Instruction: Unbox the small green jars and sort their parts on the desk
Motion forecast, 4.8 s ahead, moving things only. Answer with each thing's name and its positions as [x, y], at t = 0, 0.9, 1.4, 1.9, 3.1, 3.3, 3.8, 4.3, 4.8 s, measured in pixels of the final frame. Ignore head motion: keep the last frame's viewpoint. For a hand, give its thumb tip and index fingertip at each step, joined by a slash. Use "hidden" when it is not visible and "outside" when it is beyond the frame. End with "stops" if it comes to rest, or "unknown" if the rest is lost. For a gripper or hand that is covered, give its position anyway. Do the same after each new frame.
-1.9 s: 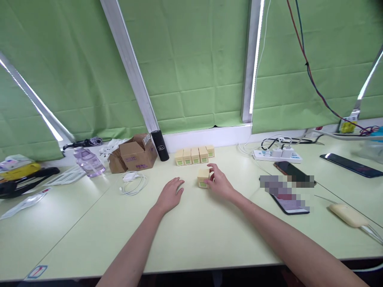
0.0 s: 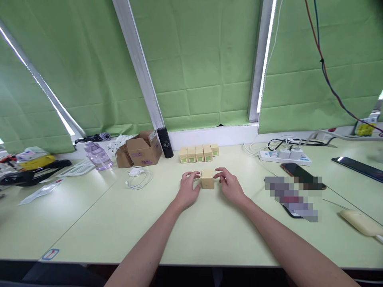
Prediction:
left hand: [199, 185]/[200, 174] [205, 185]/[200, 174] [200, 182]/[200, 172] [201, 181]/[206, 176] [206, 185]/[207, 175] [207, 186]/[207, 176] [207, 187]/[208, 177] [208, 188]/[208, 178] [205, 187]/[206, 176]
right hand: [222, 179]/[215, 171] [221, 179]/[216, 171] [218, 179]/[214, 171] [215, 183]/[214, 166] [214, 181]/[216, 167] [214, 181]/[216, 167] [214, 181]/[216, 168] [214, 181]/[216, 169] [222, 174]/[219, 166]

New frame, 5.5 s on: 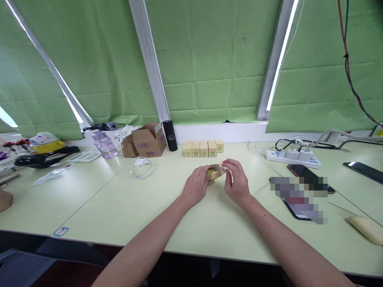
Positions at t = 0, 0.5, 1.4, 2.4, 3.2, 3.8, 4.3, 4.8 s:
small yellow carton with green label: [212, 172] [213, 173] [212, 173] [212, 175] [207, 170] [206, 170] [198, 164] [198, 164]
small green jar: [211, 173] [212, 174] [212, 173] [216, 175] [223, 171] [219, 180] [221, 186] [223, 172]
clear plastic jar holder: hidden hidden hidden hidden [218, 169] [215, 169] [217, 179] [219, 181]
left hand: [208, 181]/[212, 168] [208, 182]/[213, 166] [207, 182]/[210, 165] [209, 183]/[214, 169] [204, 179]/[207, 164] [202, 177]/[207, 163] [197, 173]/[194, 157] [199, 171]/[192, 157]
right hand: [229, 172]/[221, 165] [222, 175]/[212, 166] [222, 181]/[215, 172] [219, 174]/[220, 179] [226, 164]/[228, 169] [217, 170]/[222, 174] [223, 180]/[223, 183] [224, 165]/[226, 169]

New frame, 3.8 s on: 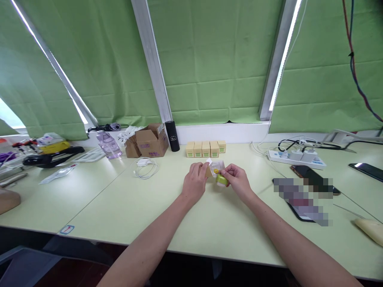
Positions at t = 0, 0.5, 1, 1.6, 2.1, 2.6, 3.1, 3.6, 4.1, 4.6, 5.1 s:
small yellow carton with green label: [208, 170] [201, 165] [201, 165] [202, 165] [203, 166] [202, 164] [206, 162] [208, 163] stops
small green jar: [222, 180] [223, 186] [226, 173] [222, 176] [221, 177] [220, 180] stops
clear plastic jar holder: [218, 170] [220, 180] [222, 181] [220, 182] stops
left hand: [204, 177]/[209, 163] [199, 173]/[196, 157] [201, 171]/[194, 157] [203, 169]/[194, 159] [203, 169]/[195, 160] [200, 166]/[196, 162] [200, 165]/[200, 163] [201, 165]/[199, 163] [209, 176]/[205, 161] stops
right hand: [220, 170]/[224, 175] [226, 181]/[226, 183] [227, 165]/[228, 169] [223, 169]/[223, 171] [222, 169]/[221, 172] [227, 161]/[224, 162] [214, 164]/[210, 163] [214, 167]/[212, 164] [216, 166]/[216, 163] stops

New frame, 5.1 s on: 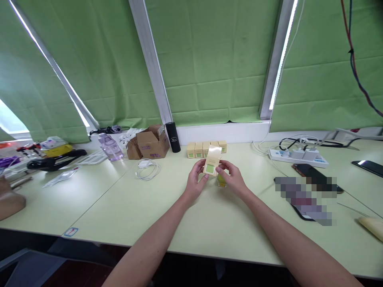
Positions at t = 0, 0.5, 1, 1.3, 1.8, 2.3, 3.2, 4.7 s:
right hand: [217, 167]/[216, 162] [216, 168]/[216, 162] [216, 168]/[216, 162] [215, 168]/[216, 162] [216, 167]/[216, 162] [219, 164]/[217, 162] [219, 164]/[218, 161] [215, 168]/[216, 170]

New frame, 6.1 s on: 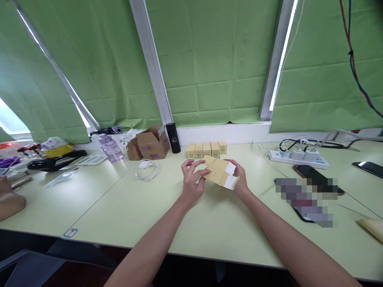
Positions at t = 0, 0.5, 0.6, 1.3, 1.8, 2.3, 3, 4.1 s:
small yellow carton with green label: [218, 172] [215, 161] [212, 161] [184, 168] stops
left hand: [202, 174]/[210, 173] [203, 170]/[206, 168] [200, 167]/[200, 165] [179, 166]/[179, 170] [179, 167]/[177, 171] [175, 167]/[174, 171] [191, 167]/[189, 160] [220, 186]/[221, 175]

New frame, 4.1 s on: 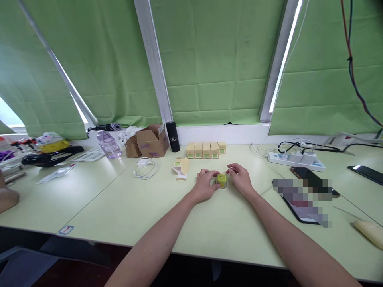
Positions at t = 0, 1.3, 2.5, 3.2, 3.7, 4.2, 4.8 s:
small green jar: [221, 179] [219, 168] [213, 169] [215, 173] [213, 171] [206, 167] [206, 169]
clear plastic jar holder: [221, 184] [219, 170] [215, 170] [216, 174] [219, 171] [235, 165] [237, 167]
left hand: [219, 186]/[220, 175] [210, 171]/[212, 166] [208, 166]/[209, 165] [209, 170]/[211, 171] [208, 168]/[209, 169] [202, 163]/[200, 167] [204, 164]/[201, 169]
right hand: [230, 170]/[227, 167] [226, 166]/[222, 165] [217, 173]/[224, 161] [214, 180]/[216, 164] [217, 178]/[218, 163] [235, 168]/[239, 157] [241, 172]/[240, 159]

